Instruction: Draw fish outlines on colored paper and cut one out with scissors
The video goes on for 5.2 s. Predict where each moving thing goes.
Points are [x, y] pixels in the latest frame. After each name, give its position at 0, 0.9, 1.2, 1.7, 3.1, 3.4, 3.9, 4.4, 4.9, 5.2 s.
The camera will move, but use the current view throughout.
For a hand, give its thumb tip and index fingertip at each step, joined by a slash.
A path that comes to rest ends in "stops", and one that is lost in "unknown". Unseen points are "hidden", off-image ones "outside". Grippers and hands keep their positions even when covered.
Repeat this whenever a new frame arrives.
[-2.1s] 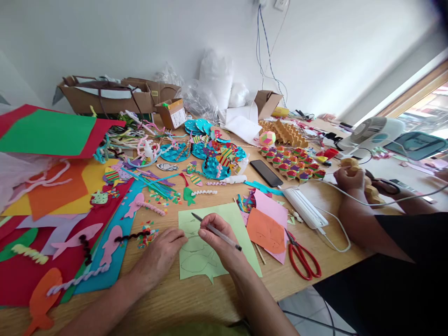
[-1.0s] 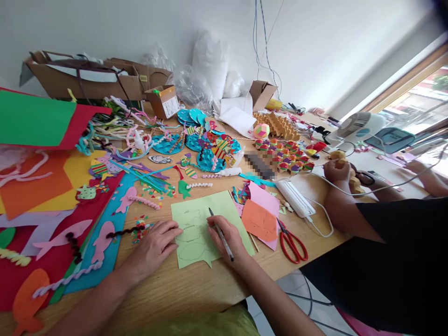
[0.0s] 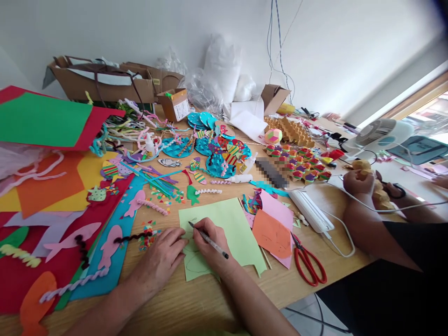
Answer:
right hand: [196, 230]/[195, 232] [195, 230]/[194, 232] [196, 231]/[196, 234] [199, 237]/[198, 238] [199, 237]/[199, 239] [198, 231]/[197, 234] [198, 234]/[197, 236] [198, 235]/[198, 237] [199, 237]/[199, 240] [198, 232]/[197, 235]

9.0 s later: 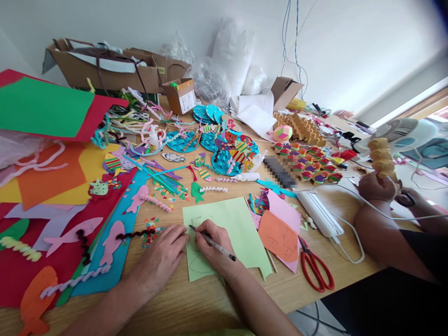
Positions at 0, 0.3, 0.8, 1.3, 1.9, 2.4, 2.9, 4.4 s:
black and clear pen: [212, 243] [212, 243] [212, 243] [212, 243] [212, 242] [213, 242] [228, 257] [225, 262]
left hand: [178, 246]/[191, 240] [178, 245]/[191, 240] [178, 245]/[190, 240] [177, 245]/[190, 240] [178, 245]/[190, 240] [178, 245]/[190, 240] [177, 244]/[190, 241] [173, 250]/[194, 255]
right hand: [199, 234]/[198, 238] [199, 234]/[197, 237] [199, 234]/[198, 237] [199, 234]/[197, 237] [199, 234]/[198, 237] [199, 234]/[199, 237] [212, 248]/[209, 248] [212, 258]/[209, 260]

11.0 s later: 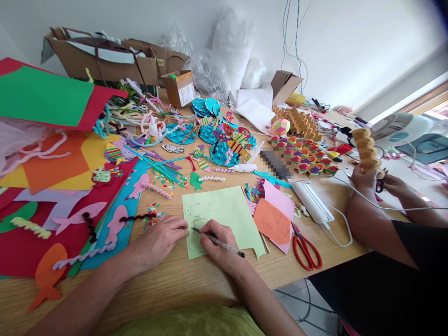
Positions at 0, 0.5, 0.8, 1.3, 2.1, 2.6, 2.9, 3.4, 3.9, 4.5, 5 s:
black and clear pen: [218, 242] [218, 242] [218, 242] [235, 240] [222, 259] [221, 260] [219, 259] [223, 263] [223, 262] [221, 262] [225, 264]
left hand: [170, 234]/[190, 238] [170, 235]/[191, 238] [169, 236]/[191, 238] [176, 239]/[190, 246] [183, 249]/[194, 249] [176, 248]/[193, 249] [170, 252]/[192, 252] stops
right hand: [205, 236]/[201, 238] [205, 235]/[201, 238] [204, 236]/[201, 238] [217, 229]/[215, 231] [208, 248]/[204, 249] [207, 249]/[203, 250] [207, 249]/[203, 251] [209, 254]/[206, 257] [209, 252]/[206, 256] [208, 251]/[205, 254] [210, 255]/[208, 259]

